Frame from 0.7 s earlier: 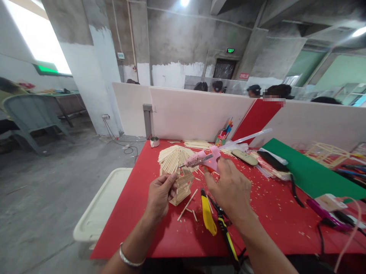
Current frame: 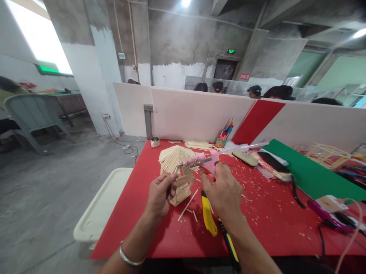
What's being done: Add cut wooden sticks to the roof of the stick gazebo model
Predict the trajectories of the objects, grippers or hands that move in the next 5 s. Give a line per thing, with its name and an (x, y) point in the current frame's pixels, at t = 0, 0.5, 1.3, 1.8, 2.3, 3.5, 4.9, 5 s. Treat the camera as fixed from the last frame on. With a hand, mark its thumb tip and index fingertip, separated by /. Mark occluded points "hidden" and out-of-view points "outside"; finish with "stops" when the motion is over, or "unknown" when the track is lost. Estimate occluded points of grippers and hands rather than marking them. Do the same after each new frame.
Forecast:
pink hot glue gun: (208, 161) (209, 164) (210, 162) (211, 164) (212, 166) (261, 196) (277, 216) (277, 216)
short wooden stick: (175, 173) (175, 174) (175, 174) (172, 177) (172, 178) (213, 209) (203, 196) (204, 196)
short wooden stick: hidden hidden hidden hidden hidden hidden (214, 189) (212, 198)
left hand: (177, 174)/(177, 179) (177, 175)/(173, 181) (177, 173)/(175, 181) (171, 173)/(174, 181) (170, 175)/(175, 179) (222, 209)/(216, 211) (205, 203)/(202, 206) (205, 202)/(202, 201)
right hand: (206, 171)/(212, 167) (204, 173)/(210, 173) (205, 171)/(213, 171) (205, 172)/(213, 174) (204, 173)/(214, 179) (252, 195)/(246, 193) (219, 183)/(216, 185) (218, 191)/(214, 194)

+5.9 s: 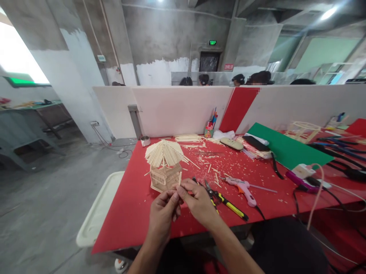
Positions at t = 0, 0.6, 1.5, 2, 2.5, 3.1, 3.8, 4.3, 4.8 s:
black and yellow cutting pliers: (214, 197) (214, 197) (214, 197) (214, 197) (214, 197) (214, 197) (223, 199) (215, 199) (216, 201)
short wooden stick: (176, 190) (164, 171) (165, 167) (164, 167) (177, 203) (184, 193) (191, 185) (198, 188) (200, 188)
short wooden stick: (180, 179) (168, 169) (167, 166) (167, 167) (184, 203) hidden hidden hidden hidden
left hand: (179, 193)/(179, 196) (165, 177)/(164, 179) (166, 170)/(164, 173) (166, 171)/(163, 175) (181, 205)/(180, 188) (194, 210)/(201, 217) (195, 188)/(192, 190) (199, 189)/(201, 192) (199, 191)/(202, 196)
right hand: (177, 187)/(173, 195) (168, 173)/(167, 181) (168, 169)/(165, 178) (168, 168)/(166, 178) (190, 205)/(192, 213) (205, 212)/(204, 216) (237, 222)/(225, 198) (230, 224)/(220, 195) (228, 226)/(218, 198)

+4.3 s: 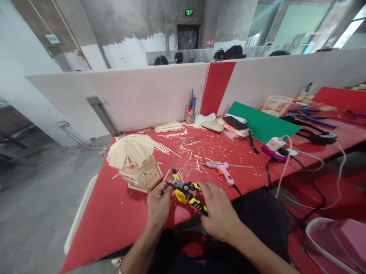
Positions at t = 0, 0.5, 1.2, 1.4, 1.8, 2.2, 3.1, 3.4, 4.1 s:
black and yellow cutting pliers: (189, 193) (189, 195) (192, 196) (194, 195) (195, 194) (193, 193) (204, 178) (202, 182) (205, 182)
left hand: (173, 185)/(177, 186) (173, 188)/(177, 191) (175, 191)/(177, 198) (178, 192)/(179, 187) (180, 183)/(180, 188) (181, 181)/(180, 188) (178, 162)/(181, 162) (180, 149)/(175, 146) (169, 188)/(173, 192)
right hand: (207, 212)/(197, 185) (206, 214)/(196, 188) (208, 216)/(195, 192) (208, 216)/(191, 193) (210, 214)/(193, 191) (208, 214)/(189, 193) (210, 200)/(199, 180) (209, 203)/(197, 178) (206, 203)/(199, 182)

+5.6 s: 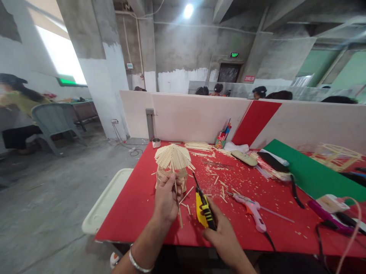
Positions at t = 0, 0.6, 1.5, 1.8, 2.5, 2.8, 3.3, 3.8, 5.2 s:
black and yellow cutting pliers: (204, 204) (203, 208) (202, 210) (207, 211) (210, 215) (212, 218) (215, 226) (227, 239) (216, 213)
long wooden stick: (176, 192) (177, 191) (179, 179) (194, 187) (198, 190) (197, 191) (201, 209) (213, 209) (207, 197)
left hand: (178, 173)/(177, 176) (177, 169)/(178, 170) (182, 179)/(183, 180) (193, 193)/(194, 198) (200, 199)/(202, 208) (201, 204)/(202, 211) (209, 213)/(201, 228) (213, 214)/(213, 226) (214, 201)/(215, 200)
right hand: (206, 230)/(201, 197) (206, 234)/(201, 199) (206, 240)/(202, 204) (218, 243)/(210, 202) (222, 247)/(212, 208) (226, 252)/(213, 211) (231, 264)/(215, 217) outside/(216, 244) (221, 245)/(230, 208)

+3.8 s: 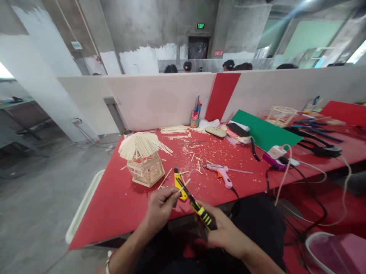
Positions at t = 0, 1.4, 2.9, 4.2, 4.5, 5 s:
black and yellow cutting pliers: (197, 208) (188, 190) (172, 198) (174, 199) (181, 194) (189, 187)
long wooden stick: (182, 188) (176, 178) (157, 184) (162, 186) (164, 184) (155, 179)
left hand: (181, 192)/(184, 202) (181, 181)/(184, 179) (159, 192)/(162, 185) (164, 194)/(166, 185) (166, 189)/(168, 182) (157, 181)/(158, 182)
right hand: (211, 244)/(189, 215) (195, 214)/(199, 181) (180, 220)/(176, 192) (179, 222)/(176, 194) (183, 211)/(183, 190) (187, 191)/(186, 182)

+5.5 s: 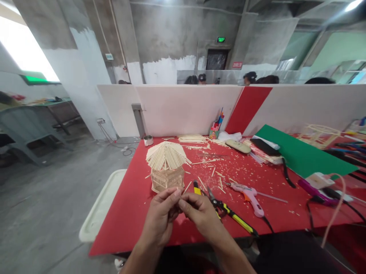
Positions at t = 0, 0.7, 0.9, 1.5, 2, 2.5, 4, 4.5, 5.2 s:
yellow utility knife: (197, 190) (202, 198) (198, 194) (209, 215) (209, 218) (203, 203) (211, 215) stops
long wooden stick: (180, 193) (190, 196) (191, 199) (190, 202) (189, 206) (175, 205) (165, 163) stops
left hand: (180, 192)/(179, 192) (196, 201)/(195, 200) (195, 203)/(194, 199) (195, 204)/(194, 209) (192, 210)/(191, 220) (180, 210)/(180, 211) (168, 165)/(162, 176) (169, 161)/(163, 176) (169, 162)/(163, 175)
right hand: (178, 200)/(175, 211) (203, 207)/(201, 206) (196, 202)/(199, 192) (217, 227)/(210, 206) (216, 229)/(209, 209) (209, 209)/(208, 197) (171, 172)/(170, 173) (171, 171)/(170, 171) (171, 171)/(168, 167)

